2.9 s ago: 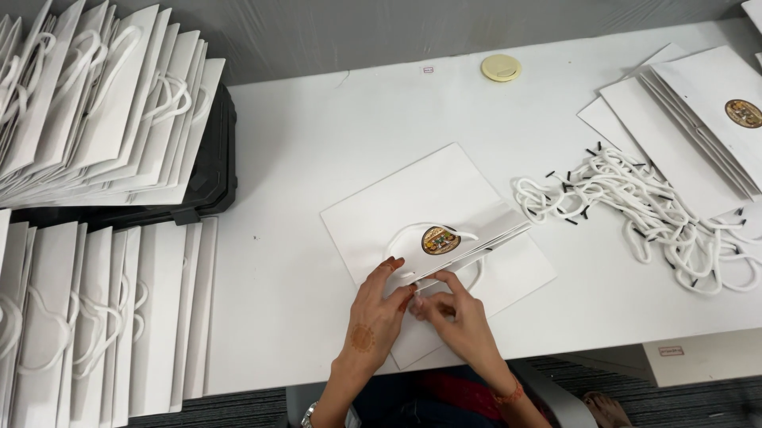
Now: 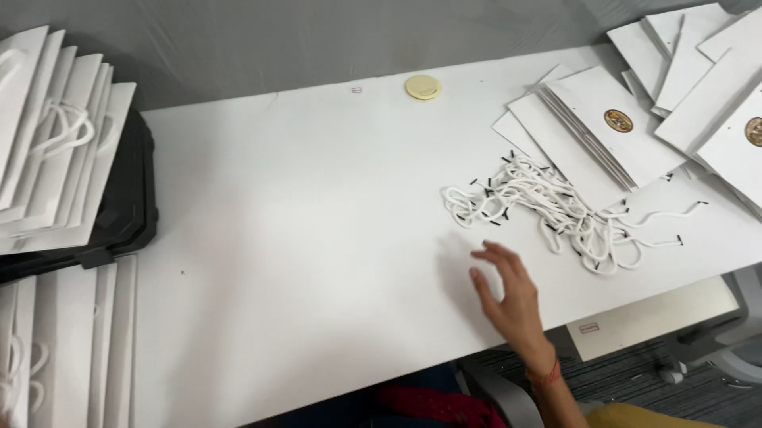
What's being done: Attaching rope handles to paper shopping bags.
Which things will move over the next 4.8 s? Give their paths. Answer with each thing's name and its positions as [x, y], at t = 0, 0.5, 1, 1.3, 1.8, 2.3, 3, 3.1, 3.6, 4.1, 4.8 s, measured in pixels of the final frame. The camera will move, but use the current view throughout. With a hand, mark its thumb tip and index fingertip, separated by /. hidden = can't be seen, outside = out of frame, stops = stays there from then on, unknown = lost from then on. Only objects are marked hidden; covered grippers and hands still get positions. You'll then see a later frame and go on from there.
white paper bag with round logo: [601, 133] [602, 124] [494, 101] [330, 270] [332, 274] stops
white rope handle with black tips: hidden hidden hidden hidden hidden hidden [483, 217] [453, 227] stops
left hand: [97, 286]/[28, 253] [376, 310]/[341, 281] [326, 304]/[304, 284] [278, 316]/[250, 299] [351, 318]/[329, 283] [368, 294]/[348, 271] [376, 295]/[359, 272] stops
right hand: [473, 273]/[474, 257] [607, 162]/[622, 149] [590, 118]/[576, 111] [405, 273]/[387, 256] [479, 219]/[476, 206] [472, 224]/[472, 216] [525, 201]/[528, 199] [517, 206]/[521, 198] [459, 251]/[466, 221] [420, 302]/[416, 293] [423, 299]/[420, 291]

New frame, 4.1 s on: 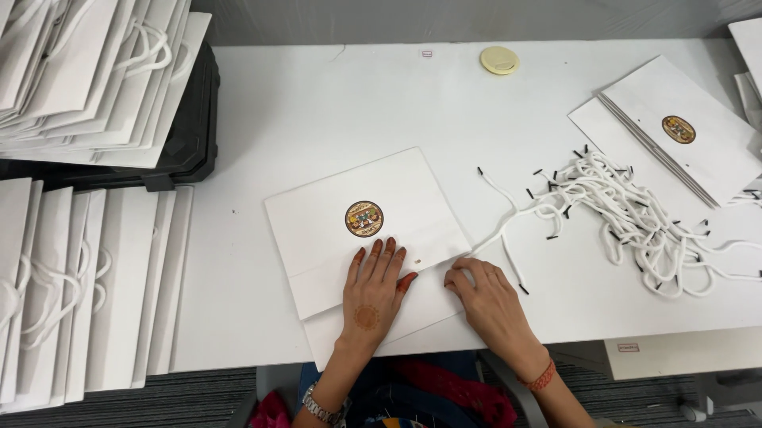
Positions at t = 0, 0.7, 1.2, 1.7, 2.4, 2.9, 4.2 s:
white paper bag with round logo: [374, 250] [372, 250] [372, 249] [373, 249] [371, 245] [370, 218] [372, 211]
white rope handle with black tips: [505, 220] [503, 222] [493, 223] [494, 223] [489, 221] [454, 219] [466, 219]
left hand: [413, 275]/[400, 250] [410, 273]/[400, 251] [411, 274]/[401, 252] [412, 274]/[401, 252] [408, 267]/[399, 249] [397, 228]/[391, 214] [380, 232]/[395, 203]
right hand: [454, 288]/[452, 279] [459, 286]/[457, 278] [438, 265]/[423, 251] [435, 269]/[418, 249] [435, 264]/[412, 244] [469, 178]/[483, 167] [435, 226]/[417, 213]

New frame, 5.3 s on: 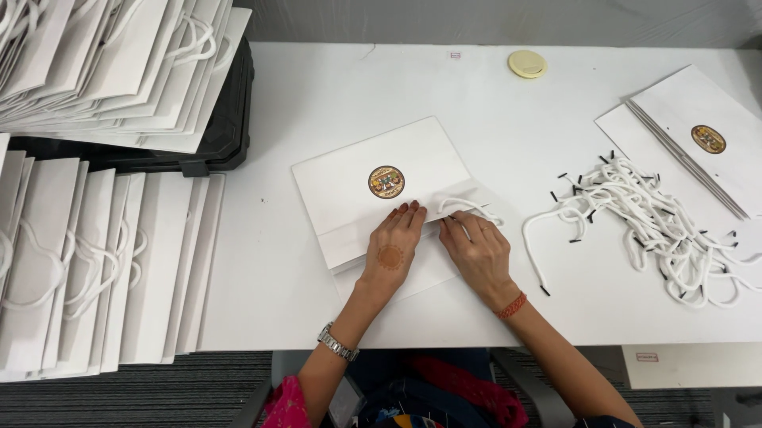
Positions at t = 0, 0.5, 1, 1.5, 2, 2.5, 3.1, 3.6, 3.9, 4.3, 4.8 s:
white paper bag with round logo: [395, 212] [388, 216] [408, 234] [413, 237] [416, 238] [417, 240] [414, 240] [424, 235] [420, 234] [417, 233] [413, 226]
white rope handle with black tips: [476, 210] [526, 207] [498, 219] [468, 231] [466, 233] [458, 234] [431, 204] [442, 201] [438, 199] [433, 196] [430, 187]
white rope handle with black tips: [536, 219] [536, 219] [536, 219] [536, 219] [536, 219] [536, 219] [536, 219] [565, 240] [696, 331] [602, 325] [538, 273]
left hand: [405, 229]/[418, 207] [378, 248]/[382, 226] [356, 263]/[361, 246] [369, 267]/[374, 255] [373, 266]/[374, 259] [374, 266]/[376, 257] [373, 270]/[374, 257] [427, 290]/[435, 278] [431, 303]/[450, 274] [431, 298]/[454, 254] [429, 282]/[452, 233]
right hand: [444, 224]/[449, 220] [625, 186]/[620, 179] unknown

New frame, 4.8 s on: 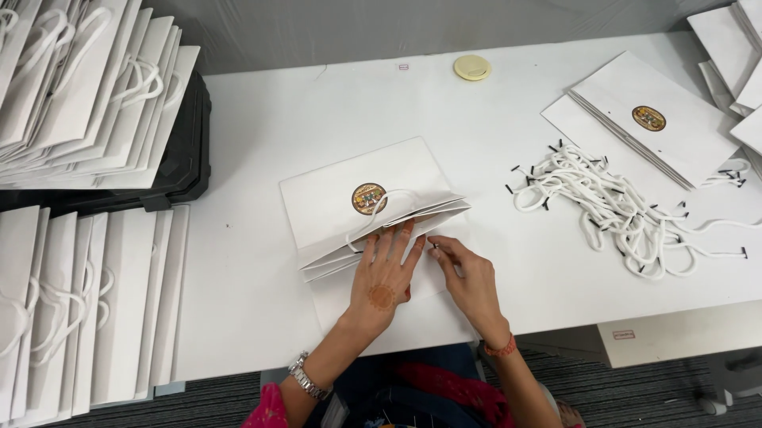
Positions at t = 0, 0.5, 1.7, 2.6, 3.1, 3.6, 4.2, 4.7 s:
white paper bag with round logo: [379, 232] [379, 233] [383, 239] [386, 241] [385, 241] [384, 245] [388, 241] [393, 241]
white rope handle with black tips: [391, 193] [390, 197] [394, 205] [397, 208] [395, 206] [391, 207] [395, 204] [399, 201]
white rope handle with black tips: [446, 259] [437, 261] [435, 273] [443, 305] [443, 306] [440, 311] [442, 304] [471, 300]
left hand: [401, 285]/[416, 235] [405, 295]/[410, 245] [392, 274]/[406, 263] [396, 282]/[412, 263] [403, 286]/[418, 256] [414, 306]/[417, 272] [354, 282]/[358, 264] [364, 274]/[366, 260]
right hand: [437, 252]/[432, 239] [427, 246]/[429, 239] [428, 252]/[440, 237] [434, 248]/[433, 249] [429, 259]/[435, 240] [420, 261]/[427, 240] [428, 259]/[438, 238] [495, 336]/[485, 322]

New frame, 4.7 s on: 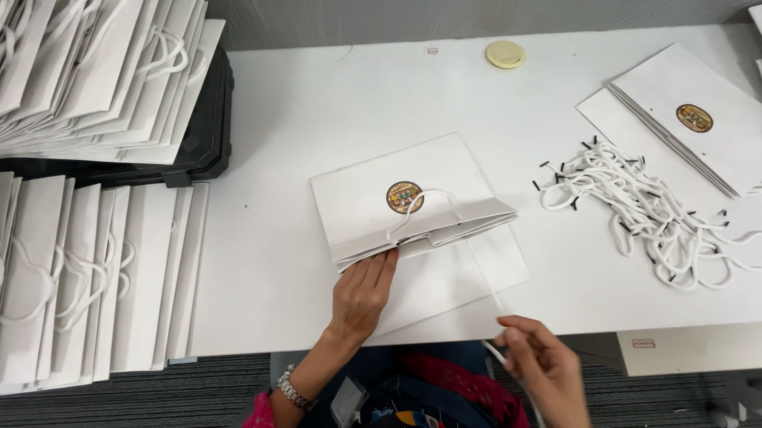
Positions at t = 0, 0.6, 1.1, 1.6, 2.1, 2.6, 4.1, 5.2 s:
white paper bag with round logo: [417, 232] [411, 222] [415, 214] [416, 219] [420, 220] [418, 223] [423, 220] [287, 158]
white rope handle with black tips: [425, 191] [423, 190] [423, 175] [421, 178] [425, 178] [424, 184] [431, 183] [321, 101]
white rope handle with black tips: [493, 297] [610, 298] [484, 240] [472, 254] [470, 256] [468, 254] [456, 285] [393, 224]
left hand: [384, 263]/[388, 249] [380, 247]/[374, 242] [391, 248]/[391, 237] [391, 252]/[387, 237] [397, 258]/[395, 239] [392, 277]/[394, 250] [394, 269]/[397, 243] [236, 249]/[239, 226]
right hand: [515, 335]/[505, 321] outside [443, 264]/[438, 249] [405, 257]/[410, 244] [410, 254]/[425, 240] [415, 258]/[409, 254] [430, 289]/[443, 262] [493, 278]/[501, 269]

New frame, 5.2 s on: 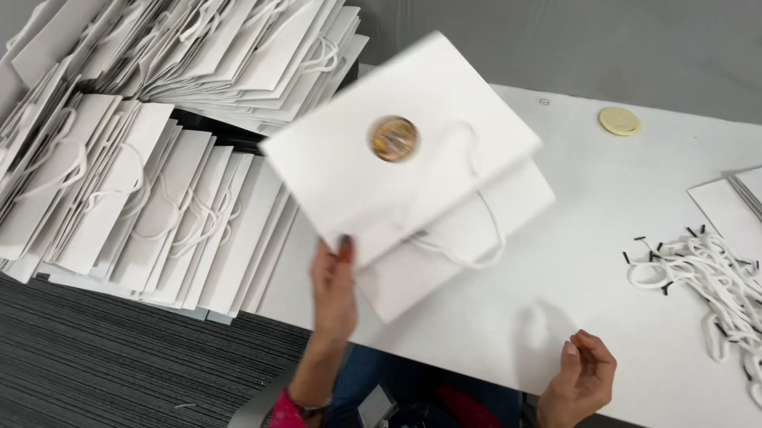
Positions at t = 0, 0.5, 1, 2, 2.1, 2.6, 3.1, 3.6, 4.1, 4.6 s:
white paper bag with round logo: [733, 208] [733, 208] [733, 208] outside outside [580, 185] [475, 241] [469, 245] [466, 253] [466, 252]
white rope handle with black tips: hidden hidden hidden hidden hidden hidden hidden [700, 293] outside [616, 261]
right hand: [570, 344]/[580, 337] [556, 344]/[566, 339] [556, 337]/[558, 331] outside outside [701, 214]/[702, 198] [702, 300]/[712, 301] [686, 279]/[696, 282] outside [536, 257]/[530, 248]

